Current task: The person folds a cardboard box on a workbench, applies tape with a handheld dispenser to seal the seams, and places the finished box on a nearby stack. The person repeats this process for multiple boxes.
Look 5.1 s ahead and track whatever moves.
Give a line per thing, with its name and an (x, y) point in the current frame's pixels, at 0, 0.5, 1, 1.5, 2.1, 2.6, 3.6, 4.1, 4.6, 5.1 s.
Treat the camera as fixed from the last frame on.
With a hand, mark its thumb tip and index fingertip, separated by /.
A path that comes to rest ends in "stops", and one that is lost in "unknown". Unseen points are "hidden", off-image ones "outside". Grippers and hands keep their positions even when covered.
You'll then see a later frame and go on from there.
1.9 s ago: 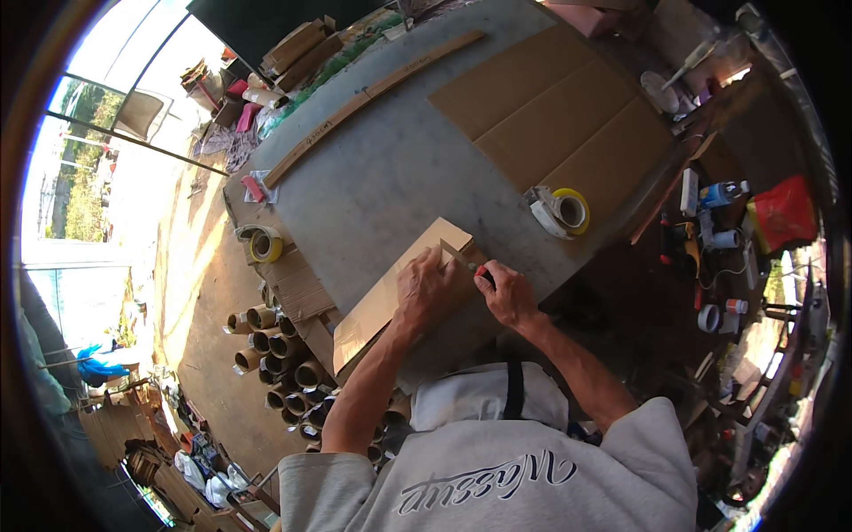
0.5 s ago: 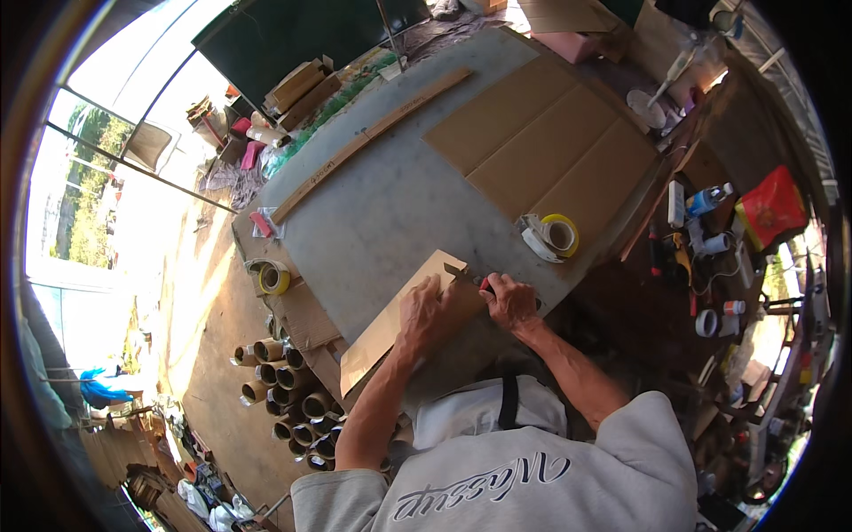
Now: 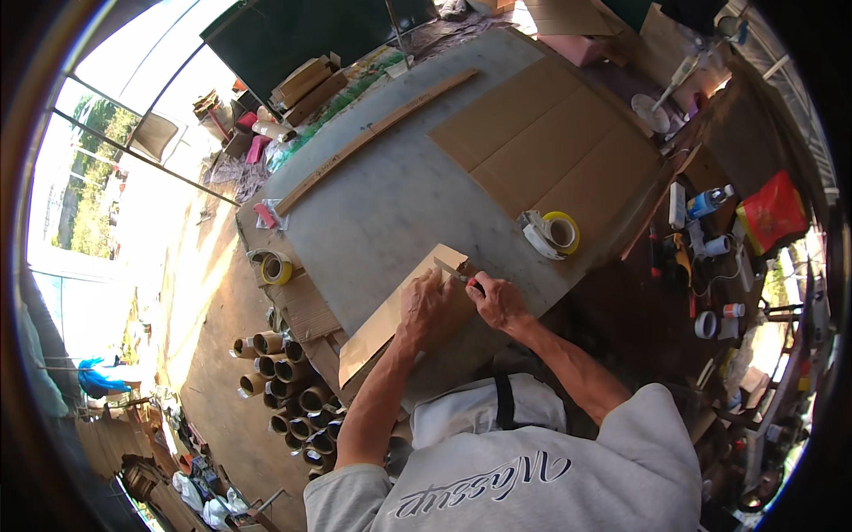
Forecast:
triangular cardboard box: (399, 319) (402, 317) (410, 318) (403, 324) (409, 309) (402, 308) (401, 309) (405, 309) (405, 302) (407, 312)
red and black knife: (470, 282) (473, 280) (583, 278) (485, 283) (509, 247) (463, 277) (461, 274) (520, 273) (495, 266) (472, 280)
left hand: (454, 282)/(443, 283) (454, 278)/(443, 282) (453, 279)/(443, 270) (354, 400)/(346, 398) (342, 355)/(340, 356) (344, 350)/(337, 351) (341, 355)/(336, 355) (347, 358)/(338, 360) (343, 351)/(345, 356) (344, 348)/(342, 353)
right hand: (472, 287)/(480, 286) (473, 286)/(482, 285) (570, 280)/(579, 280) (474, 288)/(480, 286) (491, 254)/(499, 264) (461, 281)/(473, 283) (462, 278)/(474, 281) (510, 280)/(517, 275) (483, 270)/(493, 274) (471, 288)/(481, 287)

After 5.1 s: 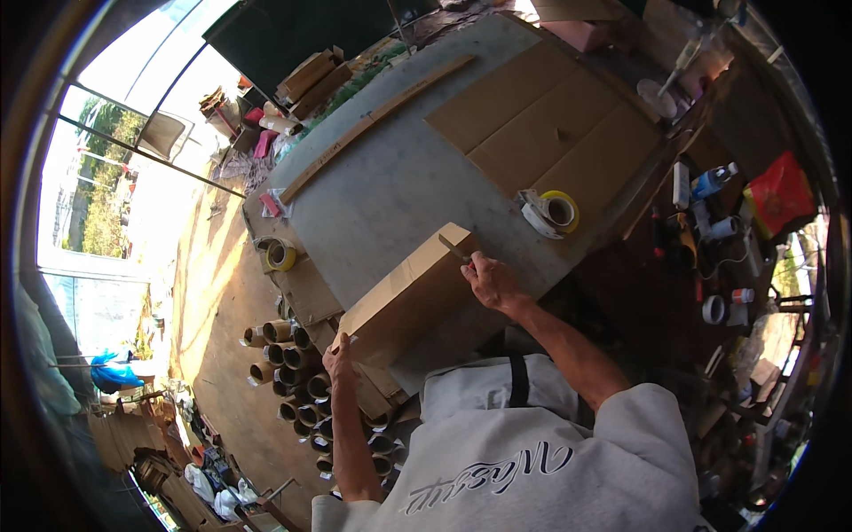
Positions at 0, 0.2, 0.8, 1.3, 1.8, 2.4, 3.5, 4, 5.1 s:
triangular cardboard box: (406, 295) (405, 294) (410, 300) (407, 299) (422, 264) (435, 278) (438, 316) (426, 307) (433, 320)
red and black knife: (465, 259) (462, 257) (591, 219) (522, 246) stops
tape dispenser with yellow roll: (550, 214) (550, 214) (550, 214) (550, 214) (550, 214) (550, 214) (550, 214) (550, 214) (479, 216)
left hand: (344, 332)/(344, 338) (342, 332)/(344, 340) (342, 338)/(339, 342) (338, 336)/(336, 344) (373, 276)/(387, 280) (378, 305)/(372, 256) (384, 240)/(393, 243) (395, 234)/(388, 254) (433, 243)/(441, 206)
right hand: (465, 268)/(475, 267) (461, 266)/(472, 264) (577, 231)/(586, 235) (490, 273)/(490, 261) (373, 330)/(396, 324) (411, 223)/(409, 244) (415, 248)/(407, 243) (463, 236)/(457, 229) (489, 258)/(485, 222)

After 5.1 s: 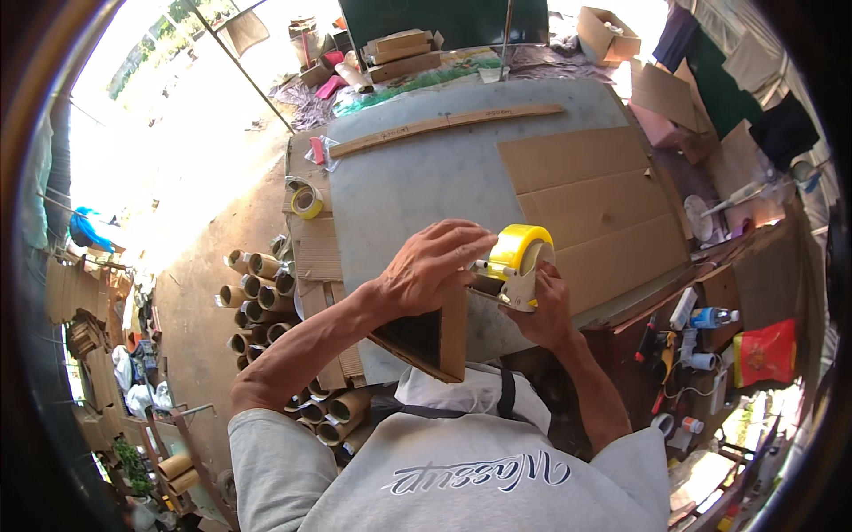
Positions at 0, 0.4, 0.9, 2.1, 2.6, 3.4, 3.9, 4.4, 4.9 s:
triangular cardboard box: (429, 332) (433, 331) (433, 331) (435, 320) (432, 321) (420, 312) (424, 317) (422, 316) (412, 319)
tape dispenser with yellow roll: (515, 266) (497, 274) (495, 311) (499, 323) (495, 323) (494, 319) (540, 360) (506, 353) (509, 347)
left hand: (468, 272)/(492, 246) (463, 268)/(464, 264) (398, 209)/(401, 222) (419, 270)/(416, 284) (394, 274)/(391, 273) (462, 343)/(417, 277) (462, 342)/(426, 279) (450, 341)/(420, 275) (436, 314)/(412, 281)
right hand: (503, 302)/(515, 271) (498, 319)/(510, 283) (518, 323)/(513, 327) (512, 327)/(517, 342) (506, 321)/(510, 340) (497, 312)/(495, 340) (542, 352)/(533, 372) (501, 349)/(499, 369) (490, 345)/(492, 360)

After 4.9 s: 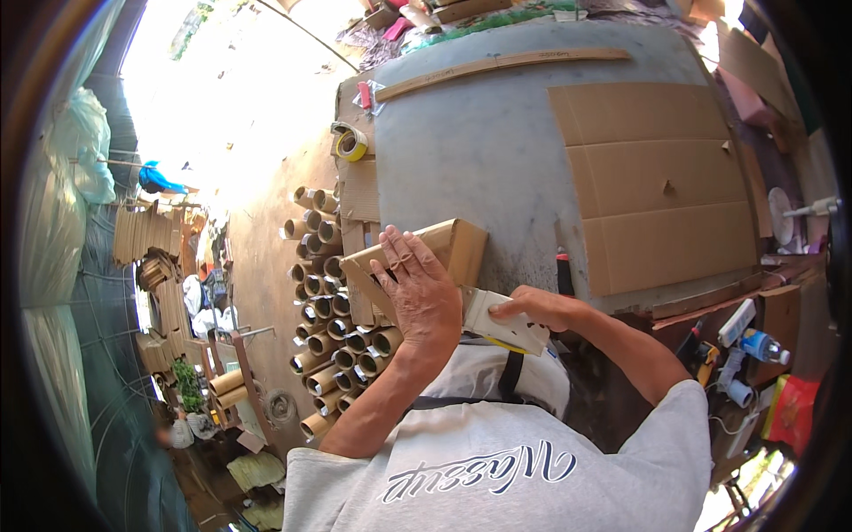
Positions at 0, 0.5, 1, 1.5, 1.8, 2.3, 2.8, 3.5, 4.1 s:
triangular cardboard box: (423, 270) (422, 263) (401, 250) (424, 275) (424, 275) (424, 275) (421, 271) (383, 255) (402, 250)
tape dispenser with yellow roll: (503, 322) (522, 314) (496, 266) (435, 257) (440, 239) (474, 274) (480, 279) (463, 280) (491, 310)
left hand: (436, 271)/(407, 235) (438, 278)/(428, 228) (404, 318)/(414, 309) (385, 215)/(385, 218) (335, 168)/(336, 180) (375, 197)/(374, 208) (405, 230)/(400, 234) (415, 281)/(372, 213) (411, 273)/(383, 202)
right hand: (492, 313)/(499, 328) (514, 315)/(532, 317) (504, 300)/(516, 273) (433, 281)/(463, 262) (427, 230)/(457, 255) (465, 253)/(489, 285) (470, 262)/(493, 293) (460, 264)/(471, 293) (494, 296)/(494, 322)

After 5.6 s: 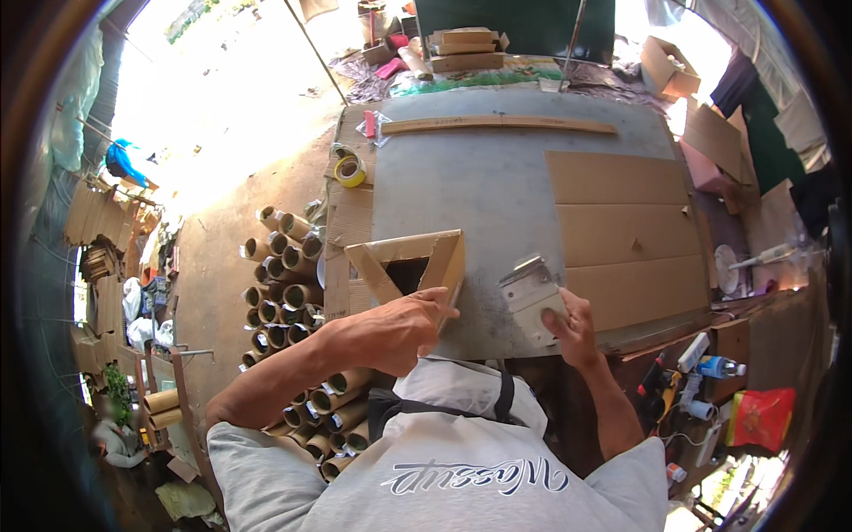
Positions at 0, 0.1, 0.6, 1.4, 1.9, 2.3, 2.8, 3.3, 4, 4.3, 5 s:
triangular cardboard box: (415, 273) (413, 279) (413, 279) (413, 279) (413, 279) (410, 285) (408, 279) (433, 269) (439, 271) (428, 276) (427, 285)
tape dispenser with yellow roll: (534, 301) (517, 300) (493, 292) (504, 321) (499, 321) (499, 323) (496, 313) (493, 326) (464, 342) (470, 344) (481, 346)
left hand: (419, 342)/(427, 346) (428, 320)/(440, 314) (469, 251)/(472, 253) (416, 207)/(411, 214) (423, 241)/(417, 246) (407, 258)/(402, 257) (431, 271)/(437, 247) (434, 308)/(431, 231) (432, 304)/(423, 234) (434, 287)/(421, 238) (438, 288)/(424, 230)
right hand: (543, 314)/(539, 305) (528, 320)/(531, 306) (499, 312)/(513, 302) (516, 309)/(505, 335) (510, 306)/(499, 333) (506, 309)/(499, 335) (502, 295)/(490, 320) (504, 314)/(485, 339) (471, 329)/(454, 347) (471, 330)/(458, 345) (473, 344)/(487, 347)

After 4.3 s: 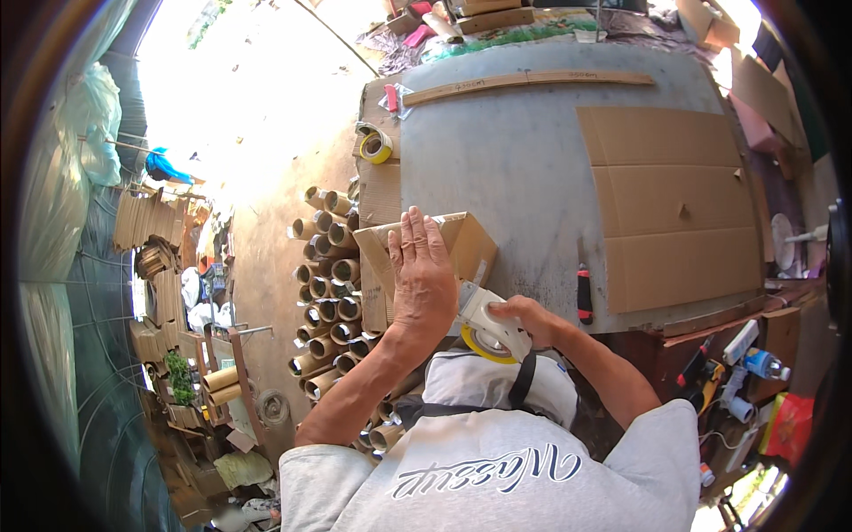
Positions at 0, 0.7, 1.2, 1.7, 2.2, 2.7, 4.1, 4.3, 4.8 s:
triangular cardboard box: (429, 259) (435, 264) (448, 214) (504, 226) (483, 265) stops
tape dispenser with yellow roll: (491, 323) (509, 322) (546, 318) (576, 369) (595, 356) (562, 338) (551, 331) (548, 326) (548, 313)
left hand: (446, 267)/(425, 218) (453, 266)/(428, 209) (458, 179)/(461, 132) (561, 220)/(572, 209) (554, 319)/(561, 307) (560, 296)/(565, 303) (545, 230)/(540, 229) (543, 228)/(539, 228) (546, 244)/(541, 239)
right hand: (489, 309)/(481, 323) (498, 321)/(518, 323) (546, 312)/(545, 328) (585, 367)/(573, 366) (601, 360)/(590, 355) (567, 350)/(566, 341) (556, 330)/(546, 335) (555, 326)/(546, 330) (554, 310)/(545, 318)

